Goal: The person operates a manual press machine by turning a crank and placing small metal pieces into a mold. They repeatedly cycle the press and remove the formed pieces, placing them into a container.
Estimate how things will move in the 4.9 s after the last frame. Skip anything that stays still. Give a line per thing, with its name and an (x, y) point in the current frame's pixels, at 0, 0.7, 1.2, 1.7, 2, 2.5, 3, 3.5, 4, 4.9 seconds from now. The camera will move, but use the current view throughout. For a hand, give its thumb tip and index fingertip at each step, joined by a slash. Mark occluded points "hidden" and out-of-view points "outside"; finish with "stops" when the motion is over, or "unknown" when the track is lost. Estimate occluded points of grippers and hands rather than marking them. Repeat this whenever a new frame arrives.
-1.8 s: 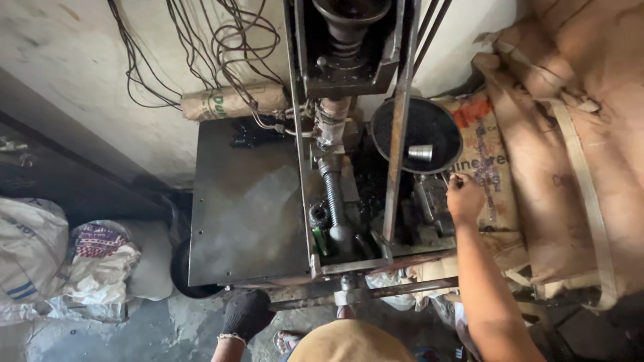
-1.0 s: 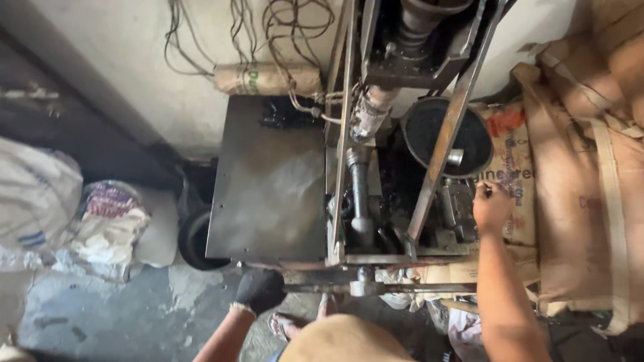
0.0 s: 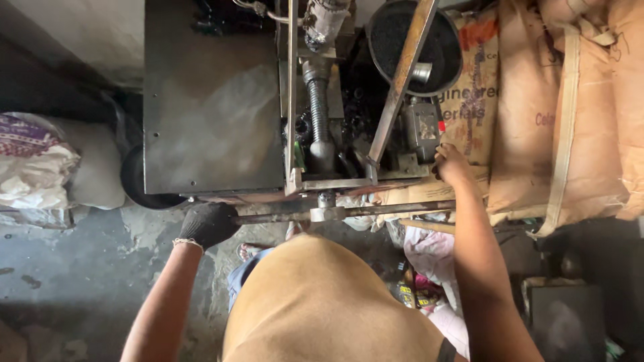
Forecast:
long steel crank bar: (327, 213) (327, 213) (327, 213) (321, 206) (336, 208) (347, 216) (326, 215) (356, 211) (351, 209) (342, 185)
left hand: (237, 221)/(229, 221) (241, 223)/(240, 217) (238, 221)/(239, 215) (234, 214)/(230, 211) (239, 218)/(229, 217) (260, 222)/(252, 223) (254, 196)/(259, 189) (215, 178)/(219, 173) (216, 178)/(222, 171) (299, 51)/(277, 36)
right hand: (440, 155)/(446, 148) (343, 58)/(344, 52) outside unknown

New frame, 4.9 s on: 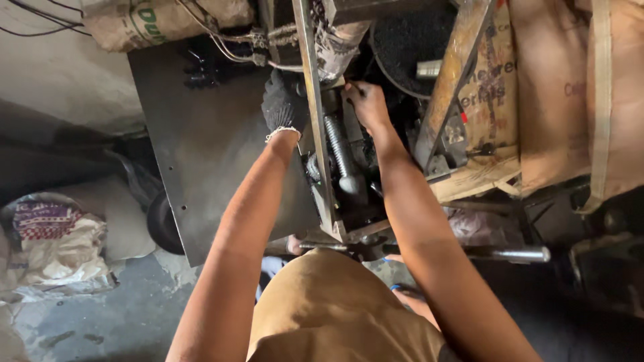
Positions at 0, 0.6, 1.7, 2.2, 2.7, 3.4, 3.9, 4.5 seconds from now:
metal mold half with guide pins: (314, 90) (260, 149) (235, 187) (239, 193) (235, 197) (266, 190) (262, 193) (225, 215)
metal mold half with round cavities: (322, 84) (260, 138) (248, 192) (252, 197) (251, 190) (268, 194) stops
left hand: (308, 81)/(278, 67) (250, 164)/(230, 132) (179, 272)/(156, 246) (229, 222)/(220, 193) (254, 218)/(216, 176) (282, 210)/(270, 161) (273, 214)/(265, 169) (239, 240)/(193, 195)
right hand: (348, 86)/(346, 88) (330, 222)/(337, 233) (331, 78)/(330, 74) unknown

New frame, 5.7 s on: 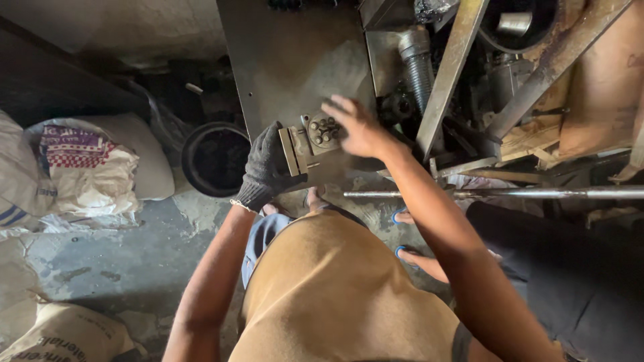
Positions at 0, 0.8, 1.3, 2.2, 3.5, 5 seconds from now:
long steel crank bar: (473, 193) (473, 193) (473, 193) (473, 193) (474, 182) (443, 200)
metal mold half with guide pins: (294, 150) (293, 136) (318, 121) (387, 32) hidden hidden
metal mold half with round cavities: (324, 134) (316, 139) (330, 128) (390, 38) hidden hidden
left hand: (304, 177)/(274, 124) (300, 165)/(287, 115) (333, 136)/(314, 112) (384, 47)/(370, 10) (315, 129)/(312, 114) (351, 221)/(338, 216)
right hand: (342, 131)/(326, 103) (320, 161)/(315, 111) (434, 158)/(444, 140) (449, 130)/(456, 122) (509, 198)/(515, 189) (580, 171)/(583, 165)

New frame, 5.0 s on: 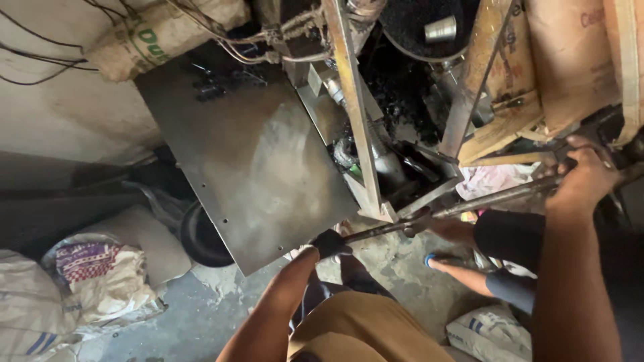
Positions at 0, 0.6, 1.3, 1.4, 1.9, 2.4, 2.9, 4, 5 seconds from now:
long steel crank bar: (438, 214) (408, 219) (424, 225) (422, 228) (431, 234) stops
control lever with red tip: (472, 66) (472, 66) (472, 66) (472, 66) (462, 63) (443, 68) (453, 69) (468, 69) (499, 68)
left hand: (354, 254)/(341, 250) (321, 274)/(309, 279) (354, 244)/(349, 245) (347, 250)/(345, 250) (343, 251)/(340, 249) (355, 257)/(347, 258) (360, 254)/(353, 257) (363, 255)/(355, 257) (367, 254)/(356, 259)
right hand: (576, 155)/(578, 147) (527, 137)/(510, 134) (537, 138)/(531, 130) (547, 121)/(544, 111) (475, 90)/(470, 78) (466, 76)/(463, 69) (471, 76)/(468, 68) (477, 72)/(474, 64) (509, 63)/(492, 61)

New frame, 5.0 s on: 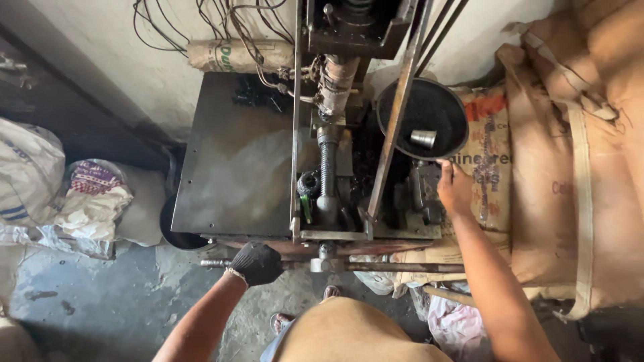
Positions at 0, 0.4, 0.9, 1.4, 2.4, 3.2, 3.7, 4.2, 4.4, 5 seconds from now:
long steel crank bar: (328, 265) (328, 265) (328, 265) (328, 265) (328, 265) (333, 248) (343, 254) (356, 267) (346, 257) (367, 270)
left hand: (280, 268)/(270, 269) (283, 264)/(276, 266) (282, 254)/(276, 254) (287, 258)/(282, 253) (254, 259)/(251, 257) (252, 252)/(246, 249) (256, 254)/(247, 256) (280, 267)/(275, 268) (291, 267)/(293, 254) (238, 226)/(244, 220)
right hand: (446, 162)/(439, 160) (463, 158)/(457, 153) (441, 197)/(447, 191) (451, 200)/(456, 191) (352, 120)/(360, 110) unknown

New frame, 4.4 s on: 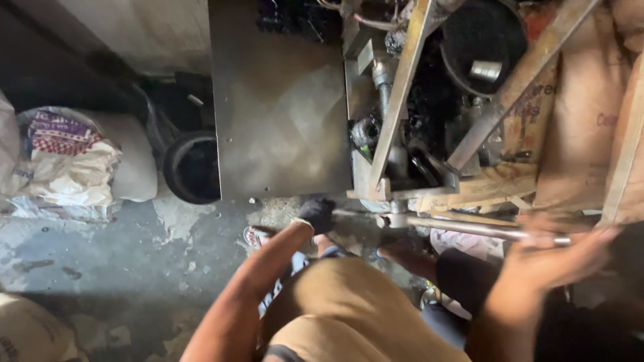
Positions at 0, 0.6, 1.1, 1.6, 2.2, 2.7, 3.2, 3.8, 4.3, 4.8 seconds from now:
long steel crank bar: (418, 222) (412, 221) (420, 223) (436, 222) stops
metal mold half with guide pins: hidden hidden hidden hidden (361, 71) (292, 114) (288, 129) (314, 139) (300, 139) (256, 151)
metal mold half with round cavities: hidden hidden hidden hidden (358, 73) (299, 132) (296, 141) (310, 146) stops
black molded plastic piece: hidden hidden hidden hidden hidden hidden hidden hidden (317, 138) (302, 140)
left hand: (333, 225)/(331, 210) (300, 199)/(303, 191) (303, 198)/(305, 191) (360, 118)/(355, 104) (356, 60)/(343, 46) (298, 143)/(279, 110) (305, 148)/(284, 115) (324, 162)/(331, 110) (306, 166)/(299, 109) (269, 184)/(231, 122)
right hand: (612, 238)/(571, 232) (347, 223)/(349, 218) (573, 211)/(566, 207) (459, 92)/(461, 84) (399, 68)/(396, 72) (417, 162)/(418, 152) (413, 160)/(417, 156) (418, 155)/(422, 151) (415, 166)/(416, 160) (314, 137)/(323, 137)

